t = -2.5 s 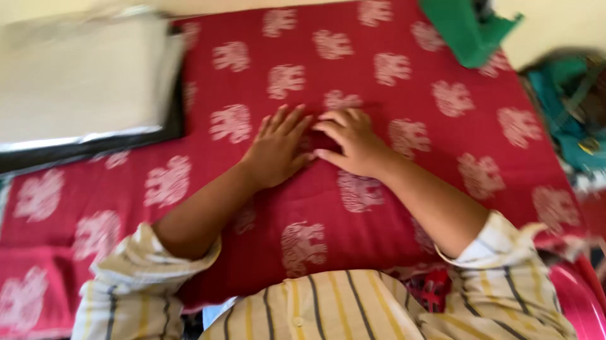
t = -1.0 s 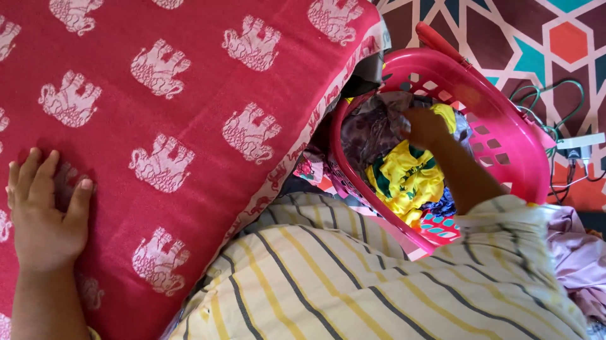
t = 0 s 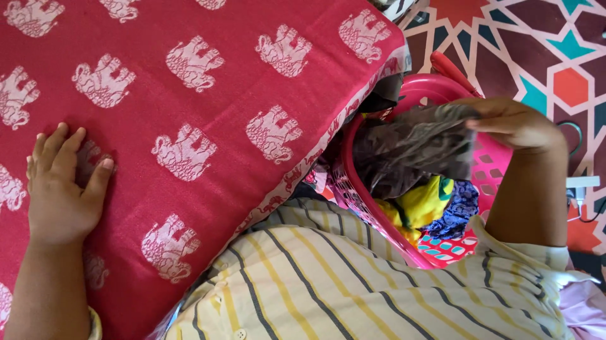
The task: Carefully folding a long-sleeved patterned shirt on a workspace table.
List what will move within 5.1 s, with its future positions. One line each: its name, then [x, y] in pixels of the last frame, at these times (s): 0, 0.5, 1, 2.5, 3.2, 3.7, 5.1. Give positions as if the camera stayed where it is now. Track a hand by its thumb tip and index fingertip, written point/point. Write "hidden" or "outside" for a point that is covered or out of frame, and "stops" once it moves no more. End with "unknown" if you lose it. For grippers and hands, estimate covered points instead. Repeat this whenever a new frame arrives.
grey-purple patterned long-sleeved shirt: [415, 146] [340, 133] [211, 110] [143, 97] [137, 110] [107, 109] [86, 118]
left hand: [108, 164]/[82, 129] [105, 169]/[78, 135] [130, 170]/[104, 137] [141, 167]/[97, 135] [106, 173]/[43, 139] [58, 191]/[62, 150] [2, 194]/outside

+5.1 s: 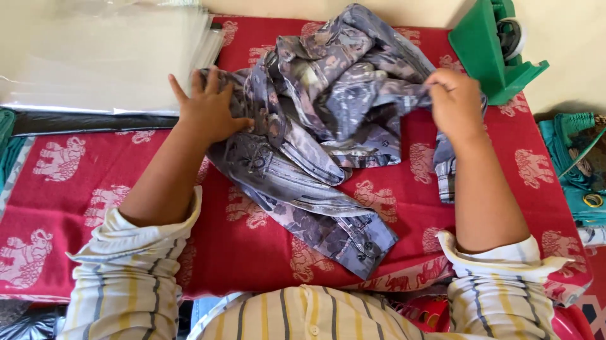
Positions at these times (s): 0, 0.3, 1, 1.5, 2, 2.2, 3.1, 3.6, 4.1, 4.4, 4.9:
grey-purple patterned long-sleeved shirt: [327, 118] [325, 115] [319, 102] [325, 111] [318, 108] [323, 88] [332, 115] [334, 114] [330, 112] stops
left hand: [255, 120]/[229, 83] [229, 94]/[230, 66] [202, 57]/[198, 55] [212, 70]/[203, 57] [244, 29]/[245, 19] outside [314, 143]/[304, 132] [306, 141]/[305, 112] [320, 143]/[314, 117] [310, 136]/[310, 106] [294, 125]/[313, 108]
right hand: [433, 86]/[422, 88] [426, 93]/[427, 81] [423, 80]/[430, 81] [437, 128]/[439, 120] [378, 88]/[385, 73] [391, 33]/[401, 27] [329, 145]/[335, 142] [325, 133]/[335, 131] [333, 114]/[333, 110] [329, 147]/[335, 142] [319, 118]/[331, 109]

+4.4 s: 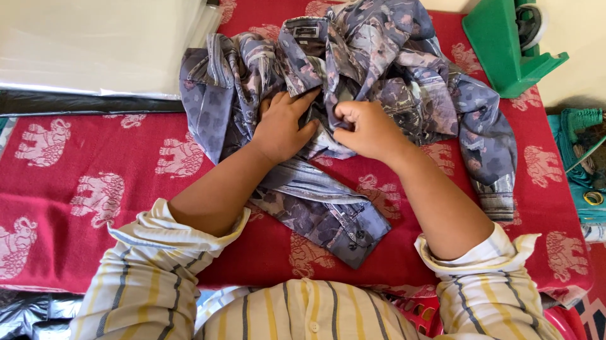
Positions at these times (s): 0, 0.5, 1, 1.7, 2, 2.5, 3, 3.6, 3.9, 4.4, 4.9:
left hand: [316, 122]/[317, 90] [301, 109]/[321, 92] [322, 113]/[321, 107] [319, 113]/[316, 106] [318, 112]/[316, 106] [314, 104]/[312, 106] [315, 94]/[316, 96] [316, 104]/[314, 103] [317, 102]/[315, 100] [316, 95]/[317, 96] [324, 107]/[319, 100]
right hand: [335, 134]/[341, 128] [328, 103]/[340, 94] [330, 105]/[329, 94] [342, 95]/[340, 89] [341, 100]/[342, 93] [326, 108]/[331, 105] [323, 106]/[323, 104] [331, 106]/[330, 102] [328, 108]/[326, 104] stops

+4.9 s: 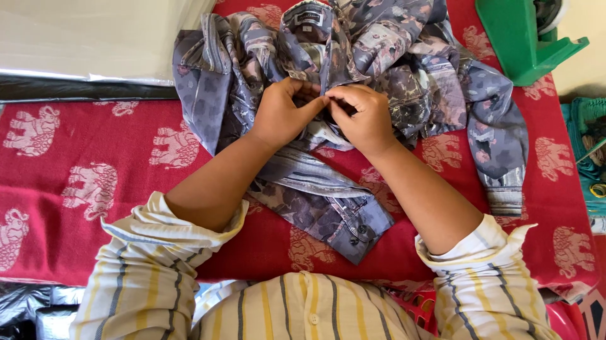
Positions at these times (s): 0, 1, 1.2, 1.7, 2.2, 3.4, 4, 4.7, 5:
left hand: [325, 98]/[320, 91] [315, 94]/[316, 87] [318, 91]/[316, 85] [302, 71]/[300, 31] [304, 90]/[308, 79] [318, 106]/[318, 104] [318, 97]/[317, 97] stops
right hand: [328, 98]/[324, 93] [327, 96]/[328, 92] [330, 93]/[330, 88] [330, 99]/[334, 100] [350, 109]/[350, 103] [326, 106]/[330, 103] [328, 102]/[330, 98] [322, 106]/[325, 98] [321, 106]/[326, 97]

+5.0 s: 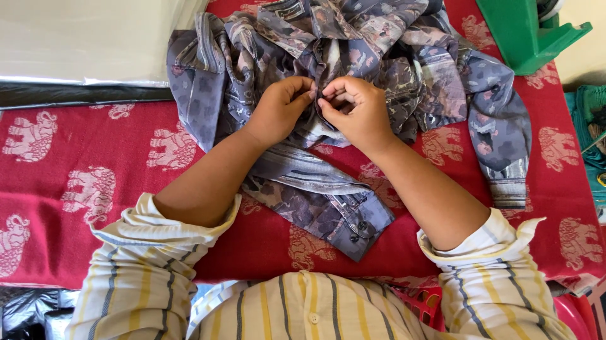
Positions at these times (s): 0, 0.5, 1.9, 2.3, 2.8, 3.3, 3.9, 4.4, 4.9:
left hand: [313, 92]/[319, 93] [315, 92]/[315, 92] [316, 97]/[314, 98] [315, 97]/[313, 97] [315, 95]/[313, 95] [319, 94]/[312, 93] [314, 95]/[304, 95] [307, 74]/[320, 65] [299, 96]/[310, 35]
right hand: [321, 101]/[326, 92] [324, 99]/[325, 89] [326, 102]/[328, 96] [328, 101]/[327, 94] [329, 95]/[324, 91] [324, 93]/[323, 90] [328, 99]/[325, 96] [338, 79]/[338, 85] [338, 96]/[346, 77]

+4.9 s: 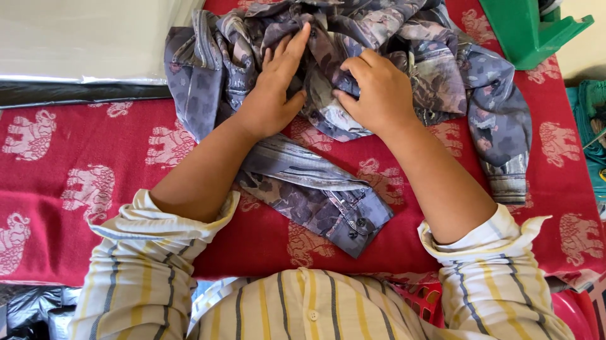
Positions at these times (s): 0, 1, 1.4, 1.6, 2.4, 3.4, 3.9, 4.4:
left hand: [297, 91]/[308, 28] [308, 93]/[299, 26] [303, 86]/[289, 79] [292, 90]/[295, 78] [305, 88]/[300, 80] [318, 94]/[315, 80] [316, 94]/[317, 89] [314, 91]/[310, 89]
right hand: [336, 90]/[345, 71] [331, 87]/[331, 83] [328, 94]/[332, 86] [333, 88]/[333, 82] [342, 80]/[342, 75] [334, 94]/[324, 86] [329, 93]/[324, 81] [324, 94]/[321, 85]

